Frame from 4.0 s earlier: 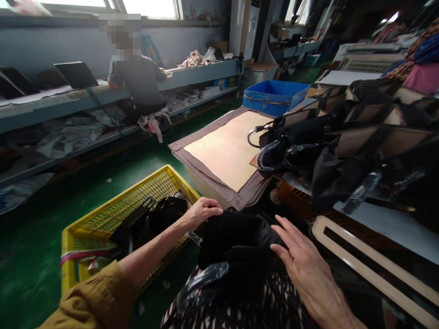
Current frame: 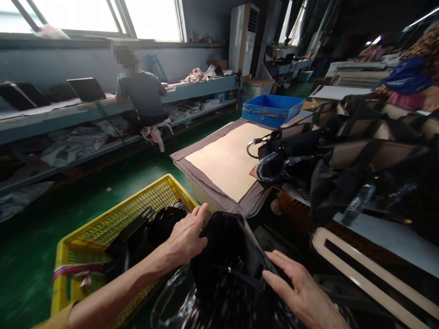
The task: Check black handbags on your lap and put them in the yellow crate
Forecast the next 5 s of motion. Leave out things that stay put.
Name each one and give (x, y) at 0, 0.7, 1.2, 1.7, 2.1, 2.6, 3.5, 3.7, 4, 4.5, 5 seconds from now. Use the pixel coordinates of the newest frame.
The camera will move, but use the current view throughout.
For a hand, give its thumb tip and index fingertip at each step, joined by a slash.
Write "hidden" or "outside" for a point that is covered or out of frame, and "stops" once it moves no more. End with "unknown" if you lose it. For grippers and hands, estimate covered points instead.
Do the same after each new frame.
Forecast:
black handbag with wrapped handles: (226, 265) (250, 269) (251, 266) (253, 263) (255, 262) (257, 263) (255, 273) (253, 270) (250, 271) (249, 272) (251, 275)
left hand: (205, 241)/(212, 209) (223, 227)/(241, 225) (233, 235)/(240, 229) (234, 232)/(244, 232) (235, 232)/(244, 232) (238, 233)/(246, 234) (246, 237)/(252, 235) (245, 235)/(251, 233) (247, 234)/(251, 230) (243, 228)/(239, 231) (248, 229)/(244, 232)
right hand: (271, 273)/(269, 254) (290, 272)/(284, 257) (288, 267)/(281, 254) (283, 262)/(276, 259) (283, 255)/(275, 254) (283, 251)/(279, 250) (265, 240)/(265, 245) (262, 237)/(261, 240) (256, 234)/(256, 239) (256, 234)/(256, 240) (261, 236)/(256, 232)

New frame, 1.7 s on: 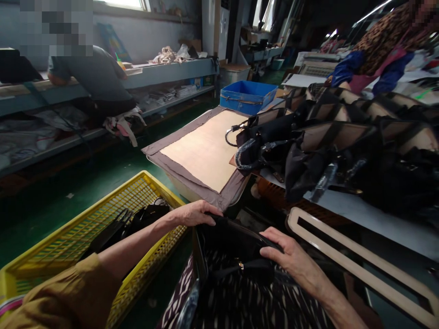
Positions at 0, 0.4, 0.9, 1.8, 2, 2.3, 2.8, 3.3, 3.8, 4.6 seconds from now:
black handbag with wrapped handles: (235, 254) (236, 253) (239, 254) (236, 263) (235, 260) (232, 262) (231, 264) (233, 266) (240, 266) (235, 252)
left hand: (214, 226)/(224, 224) (215, 227)/(225, 225) (219, 227)/(227, 226) (226, 229)/(232, 225) (226, 227)/(232, 223) (227, 225)/(231, 221) (224, 221)/(220, 224) (228, 221)/(225, 224) (231, 221)/(232, 221) (226, 212)/(230, 211)
right hand: (262, 248)/(256, 246) (262, 241)/(255, 241) (262, 236)/(258, 236) (246, 228)/(246, 233) (242, 226)/(242, 228) (237, 224)/(237, 229) (237, 223)/(237, 229) (241, 225)/(237, 221) (247, 220)/(240, 225) (251, 230)/(255, 247)

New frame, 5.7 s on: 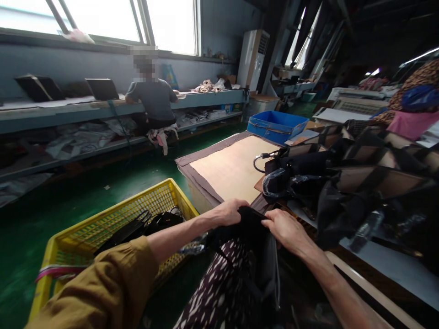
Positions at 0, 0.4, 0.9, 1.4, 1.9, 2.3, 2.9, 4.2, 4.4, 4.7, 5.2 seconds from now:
black handbag with wrapped handles: (252, 251) (247, 270) (253, 276) (256, 276) (256, 277) (255, 276) (254, 278) (262, 276) (259, 275) stops
left hand: (238, 222)/(253, 216) (234, 252)/(248, 232) (246, 250)/(250, 247) (259, 246)/(256, 247) (262, 244)/(261, 247) (262, 241)/(266, 241) (262, 245)/(266, 245) (239, 237)/(240, 239) (239, 236)/(237, 241) (238, 237)/(235, 242) (243, 238)/(237, 244)
right hand: (266, 222)/(267, 231) (272, 259)/(272, 270) (276, 266)/(278, 284) (278, 266)/(280, 281) (279, 265)/(278, 270) (274, 251)/(272, 252) (267, 246)/(260, 239) (271, 252)/(268, 260) (270, 252)/(268, 261) (270, 253)/(266, 260) (265, 246)/(273, 265)

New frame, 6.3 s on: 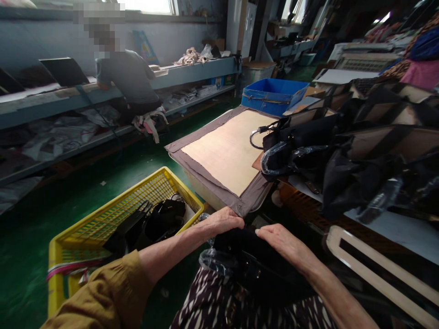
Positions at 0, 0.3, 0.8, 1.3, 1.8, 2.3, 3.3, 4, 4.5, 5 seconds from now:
black handbag with wrapped handles: (262, 267) (261, 270) (261, 269) (262, 270) (263, 269) (262, 266) (247, 258) (239, 254) (251, 257) (256, 255)
left hand: (243, 227)/(236, 231) (243, 228)/(236, 232) (246, 228)/(234, 232) (250, 231)/(244, 237) (242, 229)/(241, 231) (237, 225)/(238, 229) (250, 234)/(244, 233) (250, 218)/(246, 220) (235, 213)/(233, 212) (231, 213)/(228, 213)
right hand: (256, 231)/(269, 242) (256, 232)/(259, 246) (253, 230)/(260, 245) (252, 230)/(251, 242) (252, 229)/(255, 243) (267, 235)/(272, 250) (268, 231)/(263, 232) (263, 220)/(261, 211) (262, 255)/(262, 233) (273, 246)/(266, 243)

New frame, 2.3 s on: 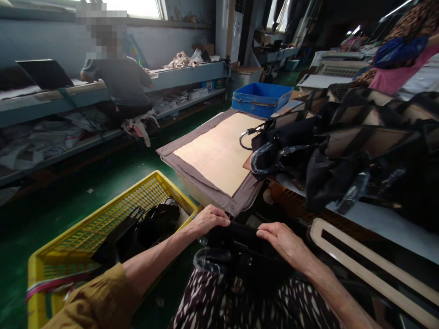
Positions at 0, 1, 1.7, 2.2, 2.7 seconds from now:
black handbag with wrapped handles: (250, 259) (236, 252) (228, 250) (241, 252) (245, 249)
left hand: (229, 224)/(230, 228) (241, 231)/(236, 231) (241, 216)/(237, 218) (227, 212)/(225, 211) (223, 213)/(220, 213)
right hand: (257, 231)/(262, 245) (258, 227)/(253, 228) (252, 217)/(251, 209) (253, 251)/(252, 230) (263, 241)/(257, 239)

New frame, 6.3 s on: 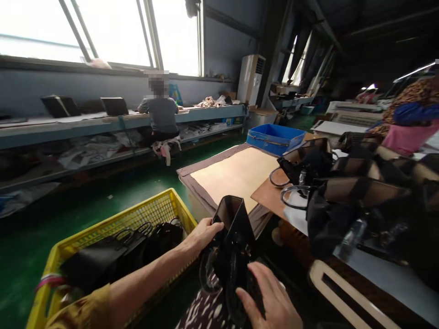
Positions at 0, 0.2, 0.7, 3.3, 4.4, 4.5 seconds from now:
black handbag with wrapped handles: (232, 249) (229, 246) (239, 252) (238, 301) (239, 284) (242, 284)
left hand: (224, 224)/(221, 233) (224, 229)/(219, 237) (228, 253)/(224, 242) (222, 311)/(218, 317) (220, 304)/(210, 296) (222, 281)/(212, 275)
right hand: (238, 287)/(246, 263) (234, 283)/(240, 258) (266, 272)/(261, 267) outside/(253, 308) (272, 303)/(261, 270) (272, 304)/(261, 270)

